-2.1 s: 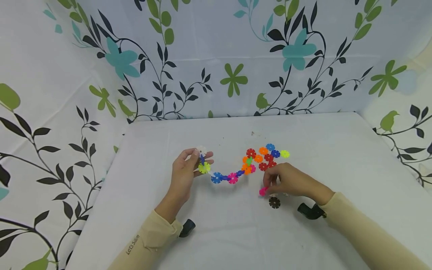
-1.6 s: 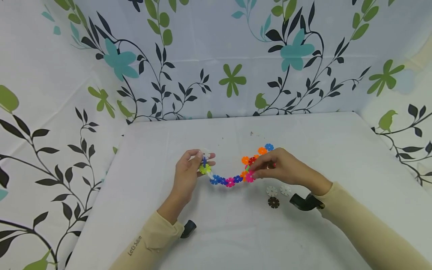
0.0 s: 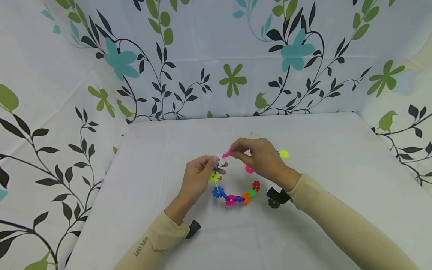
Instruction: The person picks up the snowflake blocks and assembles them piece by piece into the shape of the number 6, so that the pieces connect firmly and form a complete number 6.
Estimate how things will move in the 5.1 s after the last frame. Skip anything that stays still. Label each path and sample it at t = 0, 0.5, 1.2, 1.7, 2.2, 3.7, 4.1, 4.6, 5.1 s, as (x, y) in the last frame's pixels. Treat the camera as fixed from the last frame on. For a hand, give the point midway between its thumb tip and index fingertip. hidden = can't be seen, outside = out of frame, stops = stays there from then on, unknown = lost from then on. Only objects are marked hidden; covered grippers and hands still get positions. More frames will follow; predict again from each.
multicolored snowflake block chain: (218, 192) (219, 198) (214, 201) (214, 202) (213, 202) (215, 190) (215, 188) (214, 193) (214, 196)
pink snowflake block: (226, 154) (227, 160) (223, 166) (218, 166) (214, 164) (219, 161) (219, 162) (222, 162) (222, 163)
white snowflake block: (272, 191) (272, 191) (272, 191) (272, 191) (272, 191) (273, 191) (269, 184) (246, 160) (234, 158)
left hand: (218, 160) (220, 163) (213, 162) (211, 162) (209, 163) (214, 162) stops
right hand: (228, 155) (227, 160) (224, 164) (254, 152) (269, 165) (270, 190) (268, 182) (245, 160) (234, 157)

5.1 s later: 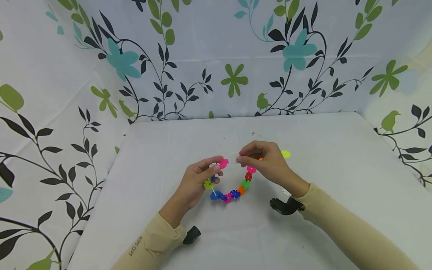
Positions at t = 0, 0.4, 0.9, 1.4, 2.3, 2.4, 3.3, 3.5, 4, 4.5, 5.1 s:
multicolored snowflake block chain: (215, 196) (216, 196) (216, 196) (216, 197) (216, 204) (215, 204) (215, 203) (215, 203) (217, 203) (217, 206) (216, 208)
pink snowflake block: (223, 164) (223, 164) (222, 163) (222, 164) (220, 166) (218, 167) (211, 167) (210, 167) (210, 167) (210, 168) (212, 170)
white snowflake block: (236, 158) (233, 159) (230, 157) (229, 159) (225, 161) (221, 161) (217, 160) (217, 160) (216, 161) (217, 162) (218, 164)
right hand: (235, 157) (233, 157) (230, 156) (229, 160) (237, 156) (242, 154) (284, 158) (286, 161) (283, 180) (281, 188) (279, 189)

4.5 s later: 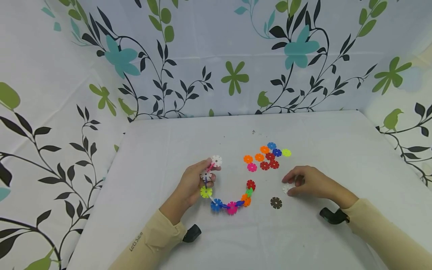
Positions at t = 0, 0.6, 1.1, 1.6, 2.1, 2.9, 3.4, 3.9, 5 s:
multicolored snowflake block chain: (217, 205) (216, 207) (216, 208) (217, 209) (219, 209) (220, 208) (221, 208) (225, 209) (225, 211)
pink snowflake block: (210, 167) (212, 170) (214, 170) (215, 172) (216, 170) (217, 171) (219, 170) hidden (220, 175)
white snowflake block: (217, 161) (218, 163) (219, 164) (221, 166) (222, 164) (224, 164) (225, 164) (228, 166) (227, 168)
white snowflake block: (288, 187) (285, 189) (269, 182) (248, 172) (236, 163) (232, 162) (232, 163) (235, 165) (234, 170)
left hand: (210, 161) (212, 164) (213, 165) (216, 166) (217, 165) (220, 165) (222, 165) stops
right hand: (281, 187) (280, 188) (264, 181) (244, 168) (233, 163) (230, 165) (230, 165) (233, 167) (234, 164)

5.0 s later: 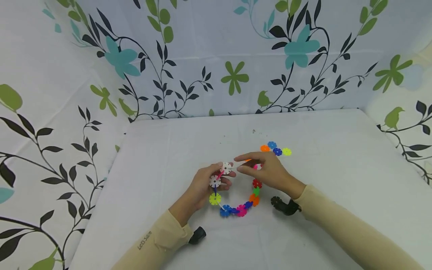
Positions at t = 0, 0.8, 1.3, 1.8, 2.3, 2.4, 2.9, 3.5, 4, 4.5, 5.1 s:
white snowflake block: (234, 170) (228, 167) (227, 167) (225, 170) (226, 172) (227, 172) (227, 175) (229, 174) (230, 175) (231, 173) (233, 170)
dark blue snowflake block: (277, 151) (277, 151) (277, 151) (277, 151) (277, 150) (278, 150) (280, 155) (261, 159) (244, 168) (241, 171) (240, 170)
right hand: (234, 164) (266, 142) (273, 144) (276, 147) (273, 151) (273, 151) (278, 153) (258, 157) (242, 166) (240, 169) (240, 169)

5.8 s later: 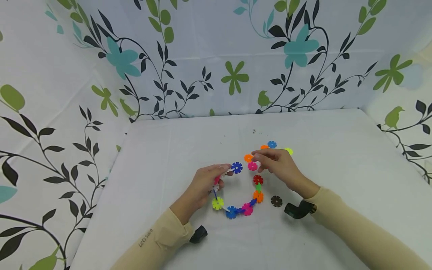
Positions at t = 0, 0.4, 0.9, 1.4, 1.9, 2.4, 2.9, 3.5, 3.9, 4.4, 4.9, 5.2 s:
multicolored snowflake block chain: (232, 212) (233, 215) (234, 216) (233, 215) (234, 215) (233, 215) (234, 216) (238, 219) (240, 220) (243, 220) stops
pink snowflake block: (217, 180) (215, 182) (214, 183) (213, 184) (214, 185) (213, 185) (214, 184) (216, 187) (218, 189) (220, 190) (221, 192) (222, 194)
white snowflake block: (221, 172) (220, 176) (219, 176) (218, 176) (218, 177) (217, 177) (217, 177) (218, 179) (219, 181) (221, 183) (221, 184) (223, 187)
brown snowflake block: (276, 201) (276, 201) (276, 201) (276, 201) (275, 200) (275, 201) (261, 185) (244, 169) stops
left hand: (226, 167) (224, 168) (222, 168) (221, 168) (221, 168) (220, 168) (220, 168) (223, 170) (226, 171) (230, 171) (230, 173) (232, 176)
right hand: (249, 155) (264, 149) (272, 153) (270, 189) (272, 200) (272, 200) (258, 185) (241, 171) (237, 173) stops

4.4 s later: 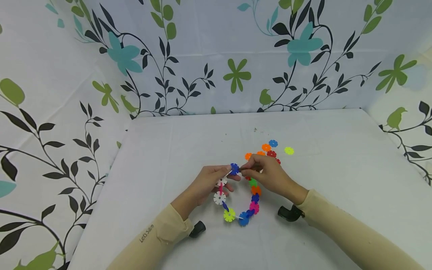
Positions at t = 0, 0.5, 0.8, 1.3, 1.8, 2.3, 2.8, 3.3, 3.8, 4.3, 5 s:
pink snowflake block: (221, 189) (222, 190) (223, 193) (223, 192) (216, 193) stops
dark blue snowflake block: (234, 169) (234, 170) (236, 172) (236, 170) (230, 173) (228, 173) (226, 173) (225, 170) (226, 170) stops
brown snowflake block: (243, 170) (243, 170) (245, 171) (244, 170) (239, 174) (236, 172) (234, 172) (235, 172) stops
right hand: (240, 173) (240, 173) (241, 173) (241, 173) (243, 168) (246, 177) (246, 181) (247, 180) (246, 179) (244, 179) (244, 183)

